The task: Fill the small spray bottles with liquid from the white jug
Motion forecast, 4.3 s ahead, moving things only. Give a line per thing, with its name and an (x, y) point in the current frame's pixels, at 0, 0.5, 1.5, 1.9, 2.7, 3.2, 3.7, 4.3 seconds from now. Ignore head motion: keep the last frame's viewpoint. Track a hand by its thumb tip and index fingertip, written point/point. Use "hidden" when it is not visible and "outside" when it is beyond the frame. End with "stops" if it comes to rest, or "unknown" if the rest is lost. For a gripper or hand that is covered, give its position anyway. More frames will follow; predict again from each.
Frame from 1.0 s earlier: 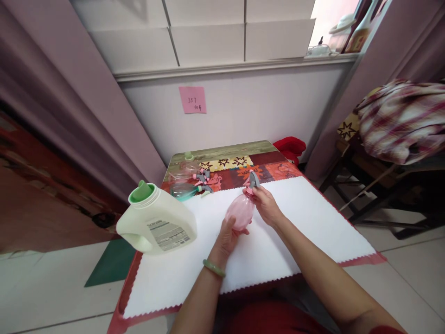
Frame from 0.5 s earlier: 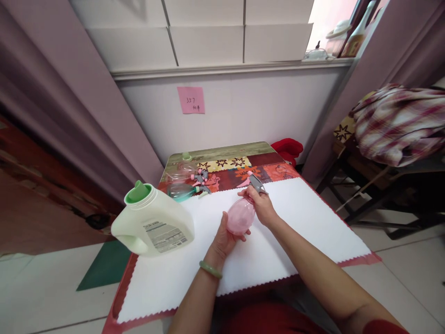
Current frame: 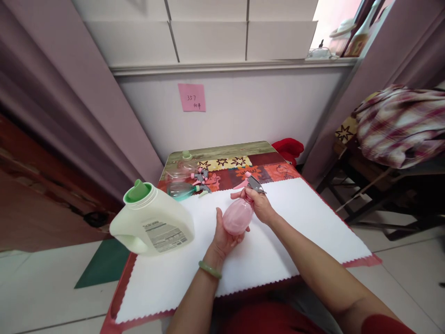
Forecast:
left hand: (219, 208)/(247, 216) (246, 223)/(230, 205) (246, 225)/(233, 202) (232, 212)/(244, 209) (225, 210)/(242, 211) (248, 227)/(235, 206) (247, 225)/(230, 206) (233, 224)/(250, 224)
right hand: (246, 188)/(243, 197) (251, 186)/(249, 196) (251, 186)/(247, 196) (248, 187)/(244, 199) (249, 187)/(244, 195) (256, 185)/(247, 194) (248, 190)/(243, 192) (249, 195)/(239, 194)

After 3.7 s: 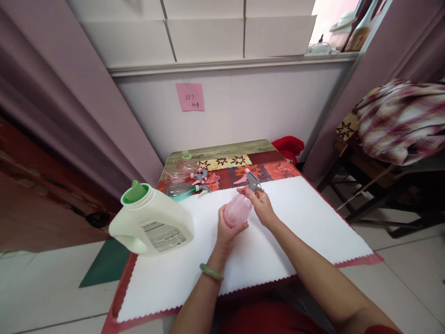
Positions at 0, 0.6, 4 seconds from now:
pink spray bottle: (238, 209) (243, 218) (242, 205)
left hand: (246, 225)/(229, 206) (232, 223)/(249, 224) (251, 224)/(224, 202)
right hand: (246, 189)/(242, 192) (247, 194)/(238, 193) (241, 210)/(248, 195)

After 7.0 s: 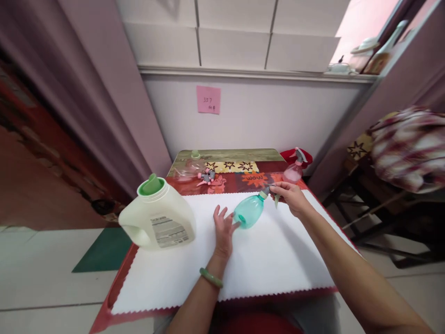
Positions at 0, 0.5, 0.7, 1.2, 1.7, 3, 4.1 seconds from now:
teal plastic bottle: (249, 211) (241, 213) (246, 218) (249, 216) (244, 221) (249, 218) (248, 218)
grey and pale green spray head: (270, 191) (256, 188) (270, 197) (278, 200) (273, 198) (275, 198) (279, 196)
left hand: (229, 216)/(222, 207) (237, 220)/(237, 210) (240, 224)/(244, 213) (246, 228)/(238, 207) (223, 213)/(250, 219) (241, 221)/(243, 209) (231, 211)/(250, 218)
right hand: (269, 187)/(271, 189) (253, 216)/(257, 194) (253, 209)/(253, 197) (263, 189)/(258, 198) (256, 190)/(251, 201) (261, 187)/(256, 199) (266, 183)/(262, 196)

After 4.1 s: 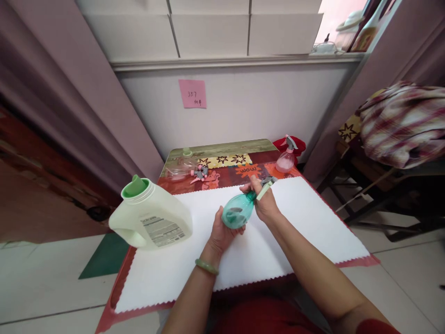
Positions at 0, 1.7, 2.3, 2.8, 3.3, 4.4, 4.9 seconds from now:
teal plastic bottle: (238, 211) (243, 212) (239, 202) (239, 197) stops
grey and pale green spray head: (266, 186) (235, 177) stops
white jug with green spout: (152, 218) (152, 218) (152, 218) (152, 218) (152, 218) (152, 218) (161, 214)
left hand: (223, 205)/(242, 210) (236, 223)/(240, 205) (247, 217)/(237, 199) (247, 208)/(233, 193) (231, 212)/(220, 202) (130, 239)/(120, 240) unknown
right hand: (252, 174)/(251, 187) (238, 176)/(243, 176) (261, 196)/(259, 197) (262, 201)/(259, 204) (264, 201)/(261, 204) (198, 221)/(200, 212) (197, 221)/(196, 216)

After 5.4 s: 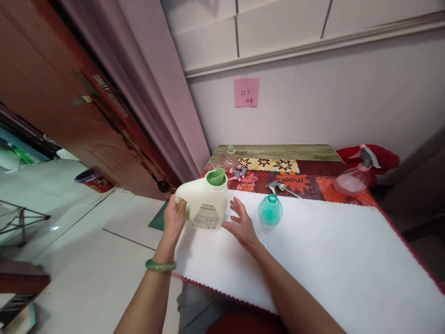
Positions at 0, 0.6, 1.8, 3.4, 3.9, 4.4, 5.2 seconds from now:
white jug with green spout: (204, 201) (222, 204) (204, 211) (207, 203) (202, 201) (203, 198) (207, 197)
left hand: (186, 199)/(185, 197) (201, 199)/(193, 190) (174, 217)/(181, 202) (181, 207)/(177, 198) unknown
right hand: (222, 223)/(234, 199) (227, 222)/(235, 204) (233, 219)/(232, 207) (255, 203)/(249, 196) stops

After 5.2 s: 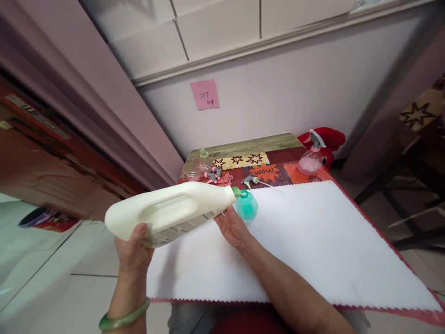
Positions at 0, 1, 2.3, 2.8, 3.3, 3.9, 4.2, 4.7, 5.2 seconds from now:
left hand: (148, 220)/(143, 214) (149, 218)/(141, 209) (150, 218)/(141, 208) stops

